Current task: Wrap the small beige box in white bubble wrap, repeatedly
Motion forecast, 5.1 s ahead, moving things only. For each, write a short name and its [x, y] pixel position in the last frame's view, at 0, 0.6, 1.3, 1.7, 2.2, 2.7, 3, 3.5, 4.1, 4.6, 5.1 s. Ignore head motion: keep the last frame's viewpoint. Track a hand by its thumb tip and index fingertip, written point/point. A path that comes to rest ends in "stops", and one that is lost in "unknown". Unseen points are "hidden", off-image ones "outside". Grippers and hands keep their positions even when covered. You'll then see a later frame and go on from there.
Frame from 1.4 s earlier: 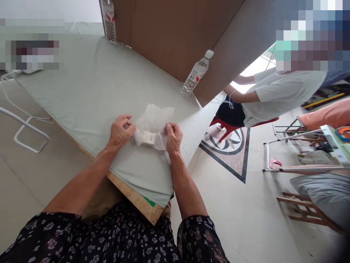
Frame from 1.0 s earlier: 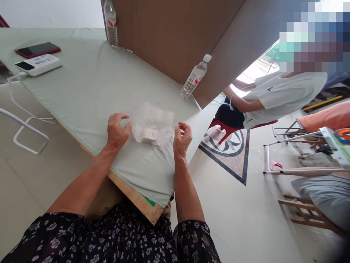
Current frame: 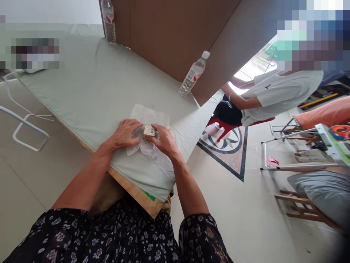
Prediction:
small beige box: [149, 131] [167, 129] [189, 127] [189, 127] [189, 127] [189, 127] [186, 125] [153, 129] stops
left hand: [138, 137]/[143, 126] [140, 140]/[143, 123] [140, 139]/[143, 126] [143, 140]/[146, 125] [139, 144]/[139, 126] [143, 143]/[143, 126] [143, 144]/[143, 124] [143, 144]/[144, 124] [143, 144]/[144, 123] [141, 142]/[142, 125] [145, 148]/[147, 139]
right hand: [151, 137]/[151, 125] [173, 132]/[177, 122] [166, 130]/[166, 122] [168, 122]/[168, 113] [153, 132]/[156, 123] [183, 127]/[193, 119] [179, 128]/[182, 122] [149, 134]/[150, 123] [148, 134]/[150, 122] [154, 142]/[153, 131] [156, 143]/[153, 145]

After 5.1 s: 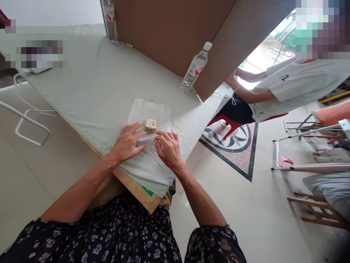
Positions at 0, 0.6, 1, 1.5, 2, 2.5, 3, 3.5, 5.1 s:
white bubble wrap sheet: [149, 123] [150, 115] [150, 117] [148, 118] [148, 118] [147, 118] [149, 116] [155, 117] [156, 118]
left hand: [144, 144]/[146, 135] [150, 121]/[149, 121] [149, 124]/[148, 124] [149, 124]/[147, 125] [139, 124]/[139, 120] [133, 124]/[124, 119] [139, 124]/[137, 123] [146, 125]/[148, 124] [148, 129]/[154, 125]
right hand: [155, 139]/[152, 141] [156, 121]/[157, 123] [154, 124]/[156, 126] [151, 130]/[148, 129] [148, 131]/[146, 129] [148, 130]/[144, 127] [149, 129]/[144, 128] [152, 130]/[146, 128] [160, 127]/[168, 118]

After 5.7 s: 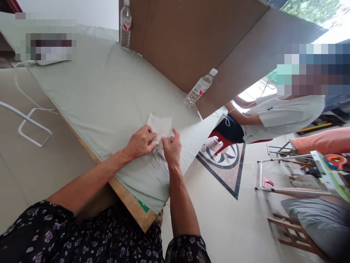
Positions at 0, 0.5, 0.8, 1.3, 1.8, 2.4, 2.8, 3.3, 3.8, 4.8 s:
white bubble wrap sheet: [160, 129] [158, 130] [156, 128] [157, 130] [157, 128] [159, 128] [157, 140] [157, 137] [158, 137] [156, 135]
left hand: [152, 140]/[156, 138] [154, 141]/[158, 138] [153, 141]/[157, 131] [154, 139]/[152, 137] [154, 141]/[159, 130] [153, 140]/[153, 130] [153, 140]/[153, 133] [155, 140]/[156, 134] [159, 143]/[159, 132] [153, 141]/[153, 139]
right hand: [164, 137]/[172, 128] [162, 138]/[163, 129] [156, 142]/[159, 128] [163, 141]/[164, 127] [154, 126]/[159, 128] [158, 127]/[157, 127] [156, 141]/[156, 138] [159, 134]/[155, 136] [156, 149]/[164, 134] [152, 149]/[157, 138]

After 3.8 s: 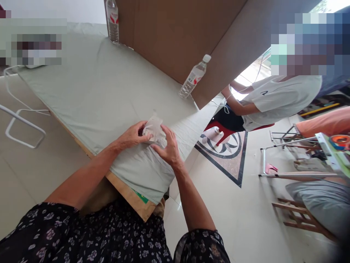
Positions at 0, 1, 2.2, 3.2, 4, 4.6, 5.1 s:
white bubble wrap sheet: [153, 131] [151, 130] [152, 131] [151, 130] [152, 133] [147, 137] [148, 133]
left hand: [154, 137]/[154, 127] [148, 136]/[149, 134] [149, 138]/[151, 136] [149, 138]/[151, 135] [150, 136]/[150, 129] [148, 133]/[145, 131] [148, 135]/[146, 119]
right hand: [152, 144]/[159, 128] [149, 143]/[153, 133] [149, 147]/[150, 134] [161, 129]/[163, 122] [154, 132]/[152, 134] [147, 140]/[150, 135] [148, 136]/[149, 131]

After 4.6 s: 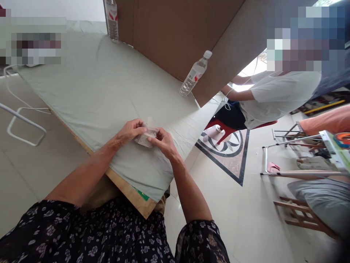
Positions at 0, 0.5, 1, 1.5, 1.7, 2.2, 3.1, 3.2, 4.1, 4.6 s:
small beige box: [146, 140] [147, 138] [147, 136] [146, 136] [147, 135] stops
left hand: [148, 130]/[146, 129] [148, 133]/[147, 117] [146, 131]/[143, 116] [146, 131]/[143, 114] [145, 130]/[142, 113] [146, 129]/[143, 113] [143, 124]/[143, 114] [143, 124]/[143, 114] unknown
right hand: [147, 138]/[150, 133] [148, 134]/[149, 129] [148, 132]/[150, 123] [151, 127]/[150, 121] [151, 125]/[151, 120] [144, 116]/[146, 121] [145, 135]/[142, 133] [145, 136]/[144, 134] [140, 112]/[138, 100] [143, 139]/[146, 121]

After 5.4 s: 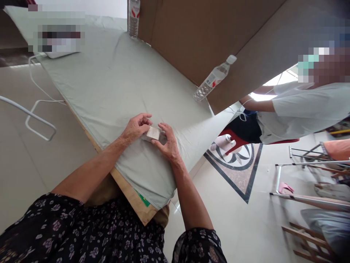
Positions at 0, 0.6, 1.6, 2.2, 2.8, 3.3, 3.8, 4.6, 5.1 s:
white bubble wrap sheet: [154, 134] [153, 134] [152, 134] [152, 135] [152, 135] [152, 133] [153, 133] [156, 130] [157, 123]
left hand: [149, 128]/[152, 117] [149, 128]/[153, 120] [148, 128]/[152, 120] [145, 124]/[149, 118] [147, 125]/[150, 119] [149, 132]/[155, 123] [153, 133]/[156, 123] [153, 138]/[158, 117] [154, 134]/[156, 111]
right hand: [150, 140]/[156, 125] [152, 138]/[151, 132] [152, 139]/[152, 133] [163, 134]/[159, 132] [162, 134]/[159, 133] [156, 134]/[153, 134] [159, 126]/[157, 129] [163, 118]/[162, 120] [163, 108]/[163, 113]

